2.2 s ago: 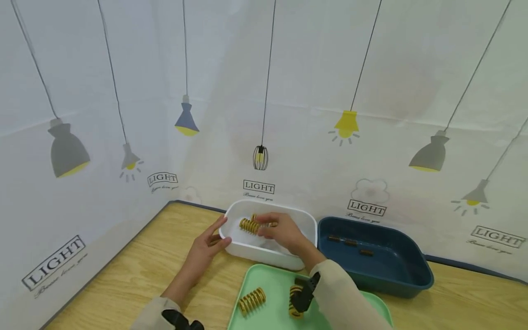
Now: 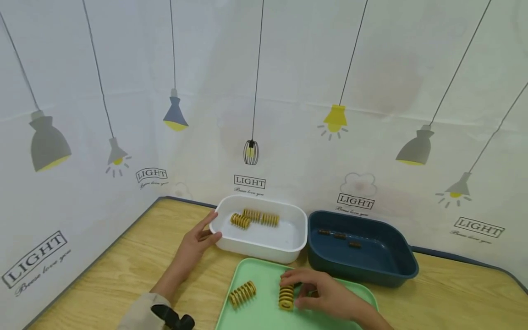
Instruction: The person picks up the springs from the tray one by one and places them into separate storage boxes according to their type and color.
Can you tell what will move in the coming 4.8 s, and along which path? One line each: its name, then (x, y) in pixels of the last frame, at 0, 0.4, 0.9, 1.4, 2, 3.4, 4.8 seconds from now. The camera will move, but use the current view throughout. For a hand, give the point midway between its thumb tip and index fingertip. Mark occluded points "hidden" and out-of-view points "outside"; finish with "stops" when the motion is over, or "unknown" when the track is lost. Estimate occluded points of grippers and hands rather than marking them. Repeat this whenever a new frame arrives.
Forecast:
yellow coil spring: (286, 295) (286, 302) (286, 309) (285, 311) (287, 315) (276, 252) (262, 226)
right hand: (288, 286) (286, 290) (286, 297) (287, 303) (290, 307) (278, 248) (264, 223)

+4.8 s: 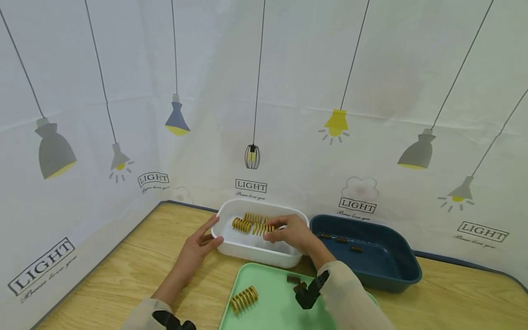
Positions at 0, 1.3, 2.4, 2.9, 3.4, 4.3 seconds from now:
right hand: (265, 227) (263, 232) (267, 226) (270, 219) (283, 222) (308, 255)

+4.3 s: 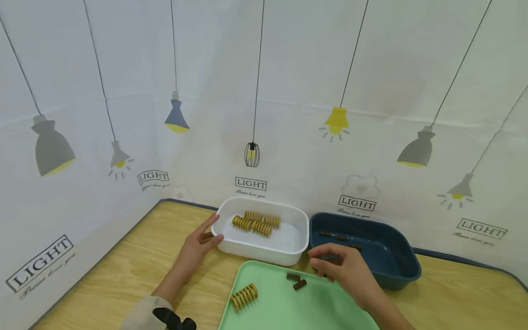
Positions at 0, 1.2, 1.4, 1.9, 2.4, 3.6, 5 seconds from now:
small brown spring: (299, 284) (299, 284) (300, 285) (301, 287) (301, 293) (303, 300) (330, 263)
right hand: (308, 253) (301, 275) (302, 276) (302, 280) (300, 288) (300, 295) (326, 259)

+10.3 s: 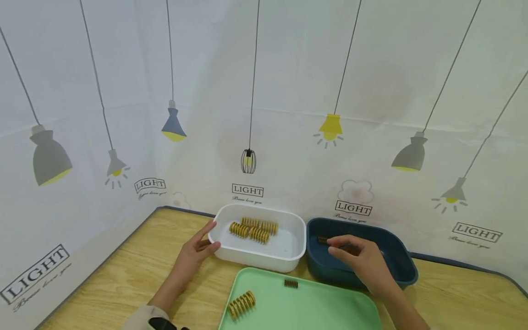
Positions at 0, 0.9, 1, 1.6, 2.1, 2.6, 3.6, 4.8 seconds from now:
small brown spring: (291, 283) (291, 283) (291, 283) (291, 283) (289, 288) (288, 297) (287, 300) (302, 279)
right hand: (326, 241) (292, 275) (293, 275) (290, 280) (288, 284) (287, 292) (287, 296) (302, 275)

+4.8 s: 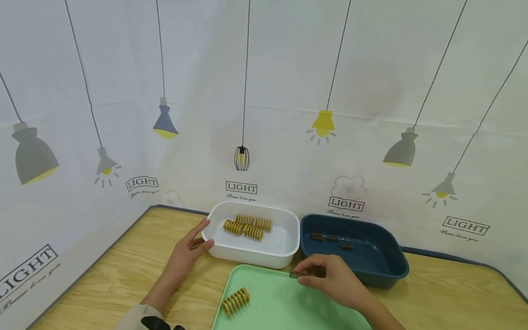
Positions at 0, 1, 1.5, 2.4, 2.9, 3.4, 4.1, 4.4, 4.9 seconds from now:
small brown spring: (296, 275) (329, 245) (328, 239) (327, 246) (327, 250) (327, 249) (326, 242) stops
right hand: (295, 271) (326, 243) (324, 236) (322, 243) (323, 247) (324, 246) (325, 235) (326, 227) (306, 235)

